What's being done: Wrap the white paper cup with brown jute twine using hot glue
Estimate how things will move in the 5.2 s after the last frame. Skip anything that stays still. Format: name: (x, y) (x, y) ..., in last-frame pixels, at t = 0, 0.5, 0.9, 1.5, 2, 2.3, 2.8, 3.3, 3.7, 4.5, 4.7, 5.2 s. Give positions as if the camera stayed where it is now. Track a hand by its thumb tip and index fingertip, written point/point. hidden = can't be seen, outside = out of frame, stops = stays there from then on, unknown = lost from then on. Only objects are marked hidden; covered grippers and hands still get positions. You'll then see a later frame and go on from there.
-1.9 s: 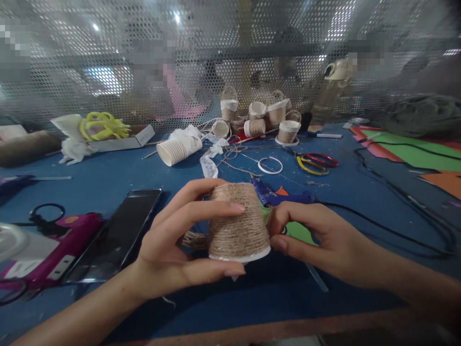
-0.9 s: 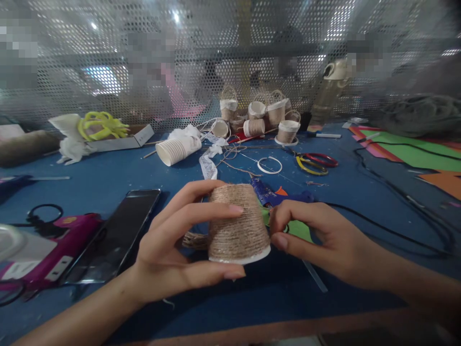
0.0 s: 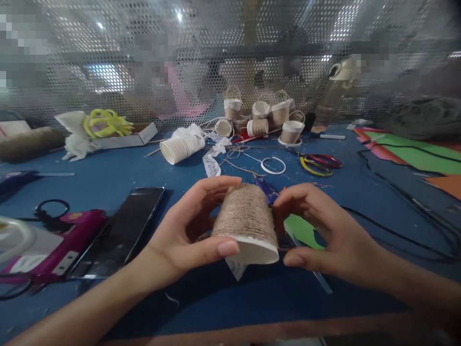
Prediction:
left hand: (239, 251)/(241, 185) (235, 239)/(246, 180) (201, 186)/(249, 172) (203, 206)/(246, 175) (212, 206)/(252, 178) (218, 205)/(254, 179) (220, 199)/(254, 180) (225, 211)/(251, 183) (219, 192)/(253, 183) (215, 206)/(256, 185) (216, 207)/(257, 183) (243, 270)/(256, 192)
right hand: (274, 263)/(276, 214) (268, 265)/(267, 198) (272, 262)/(269, 197) (276, 264)/(270, 196) (276, 263)/(269, 199) (275, 263)/(269, 199) (275, 263)/(267, 199) (275, 263)/(268, 201) (277, 266)/(270, 201) (275, 263)/(268, 200) (275, 265)/(268, 200) (275, 263)/(266, 207)

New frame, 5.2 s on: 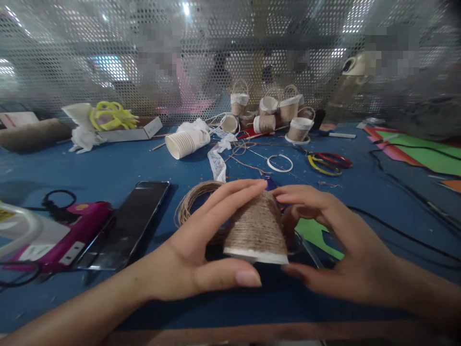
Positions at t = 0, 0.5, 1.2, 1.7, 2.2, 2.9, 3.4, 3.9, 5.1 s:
twine-wrapped paper cup: (256, 228) (251, 228) (247, 211) (244, 202) (238, 200) (239, 199) (236, 195) (237, 192) (240, 196)
blue hot glue gun: (272, 184) (272, 184) (289, 199) (309, 173) (325, 185) (372, 219) (379, 214) (384, 214) (282, 190)
left hand: (255, 270)/(266, 189) (255, 258)/(267, 201) (254, 240)/(253, 186) (246, 228)/(239, 175) (240, 214)/(232, 171) (244, 221)/(237, 177) (236, 213)/(232, 173) (233, 210)/(232, 177) (244, 230)/(243, 187)
right hand: (283, 262)/(277, 204) (281, 254)/(271, 213) (305, 210)/(289, 195) (305, 190)/(308, 173) unknown

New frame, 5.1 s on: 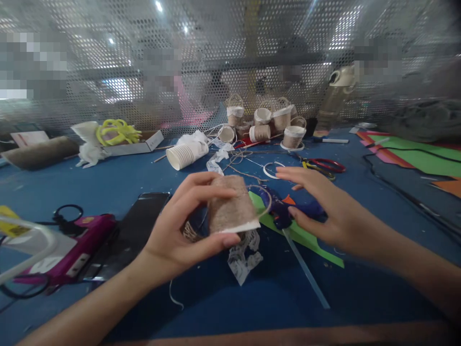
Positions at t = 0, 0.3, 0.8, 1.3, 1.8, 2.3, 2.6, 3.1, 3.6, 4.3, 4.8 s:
twine-wrapped paper cup: (233, 206) (242, 220) (243, 220) (246, 226) (247, 225) (247, 226) (248, 224) (249, 224) (246, 221) (249, 240) (217, 201)
brown jute twine: (194, 232) (206, 243) (205, 242) (208, 243) (210, 243) (210, 242) (209, 242) (212, 237) (208, 242) (208, 242) (222, 245)
left hand: (237, 237)/(235, 197) (247, 254)/(246, 214) (248, 258)/(246, 214) (246, 267)/(246, 217) (245, 268)/(245, 215) (244, 272)/(244, 216) (242, 266)/(239, 192) (242, 255)/(242, 186) (238, 264)/(242, 204) (255, 288)/(252, 233) (177, 238)/(189, 172)
right hand: (292, 210)/(276, 180) (277, 237)/(275, 228) (278, 233)/(284, 239) (276, 240)/(286, 245) (277, 238)/(286, 243) (277, 242)/(287, 248) (275, 247)/(288, 252) (275, 249)/(285, 250) (269, 277)/(265, 200) (270, 267)/(257, 207) (277, 227)/(260, 221)

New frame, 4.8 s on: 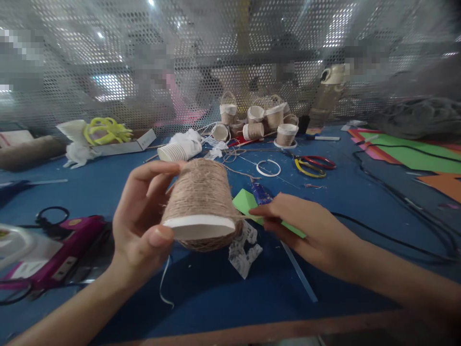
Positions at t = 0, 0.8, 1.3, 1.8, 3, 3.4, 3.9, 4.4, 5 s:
twine-wrapped paper cup: (202, 200) (184, 217) (182, 196) (199, 193) (229, 199) (236, 217) (231, 193) (234, 205) (235, 201)
brown jute twine: (209, 243) (229, 146) (160, 256) (195, 242) (191, 227) (186, 234) (243, 242) (220, 238) (175, 209)
left hand: (157, 238)/(174, 170) (122, 282)/(168, 178) (157, 218)/(167, 164) (192, 222)/(181, 166) (214, 221)/(197, 171) (220, 248)/(194, 185) (225, 231)/(205, 169) (199, 236)/(215, 176) (234, 233)/(221, 183)
right hand: (266, 224)/(250, 219) (234, 25)/(196, 65) (279, 218)/(251, 239) (267, 236)/(258, 244) (256, 222)/(251, 197) (256, 226)/(252, 216) (242, 255)/(239, 254) (240, 252)/(230, 248) (302, 215)/(270, 196)

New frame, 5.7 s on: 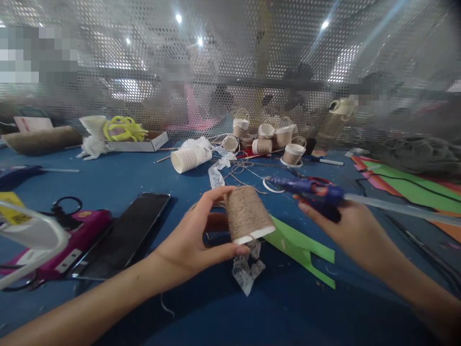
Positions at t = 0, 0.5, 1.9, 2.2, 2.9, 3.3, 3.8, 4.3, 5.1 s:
blue hot glue gun: (313, 194) hidden (350, 247) (352, 247) (352, 254) (359, 248) (364, 246) hidden hidden
left hand: (245, 250)/(235, 194) (239, 248)/(236, 192) (240, 244)/(240, 186) (241, 246)/(241, 188) (243, 245)/(248, 192) (239, 249)/(236, 183) (235, 249)/(231, 183) stops
right hand: (302, 205)/(301, 203) (313, 240)/(332, 247) (328, 238)/(347, 244) (325, 239)/(346, 245) (314, 247)/(340, 250) (327, 240)/(348, 247) (331, 238)/(351, 246) (329, 240)/(355, 247) (328, 240)/(352, 250)

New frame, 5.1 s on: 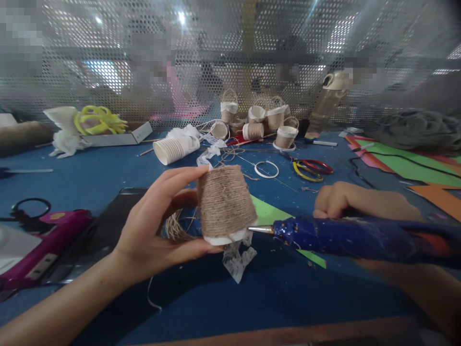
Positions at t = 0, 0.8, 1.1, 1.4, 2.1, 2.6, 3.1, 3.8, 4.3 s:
twine-wrapped paper cup: (225, 205) (223, 203) (225, 204) (221, 202) (218, 199) (219, 199) (217, 193) stops
blue hot glue gun: (357, 238) (359, 233) (356, 238) (360, 230) (357, 228) (355, 228) (357, 224) stops
left hand: (218, 242)/(206, 169) (212, 254)/(195, 165) (215, 252)/(202, 170) (209, 255)/(195, 167) (210, 250)/(195, 160) (210, 253)/(193, 163) (205, 247)/(189, 158) (208, 245)/(194, 160) (208, 245)/(194, 161)
right hand: (317, 223)/(343, 231) (323, 219)/(349, 229) (321, 219)/(343, 229) (319, 220)/(345, 227) (318, 218)/(344, 227) (317, 217)/(345, 227) (314, 215)/(337, 224) (314, 215)/(338, 224) (312, 218)/(337, 227)

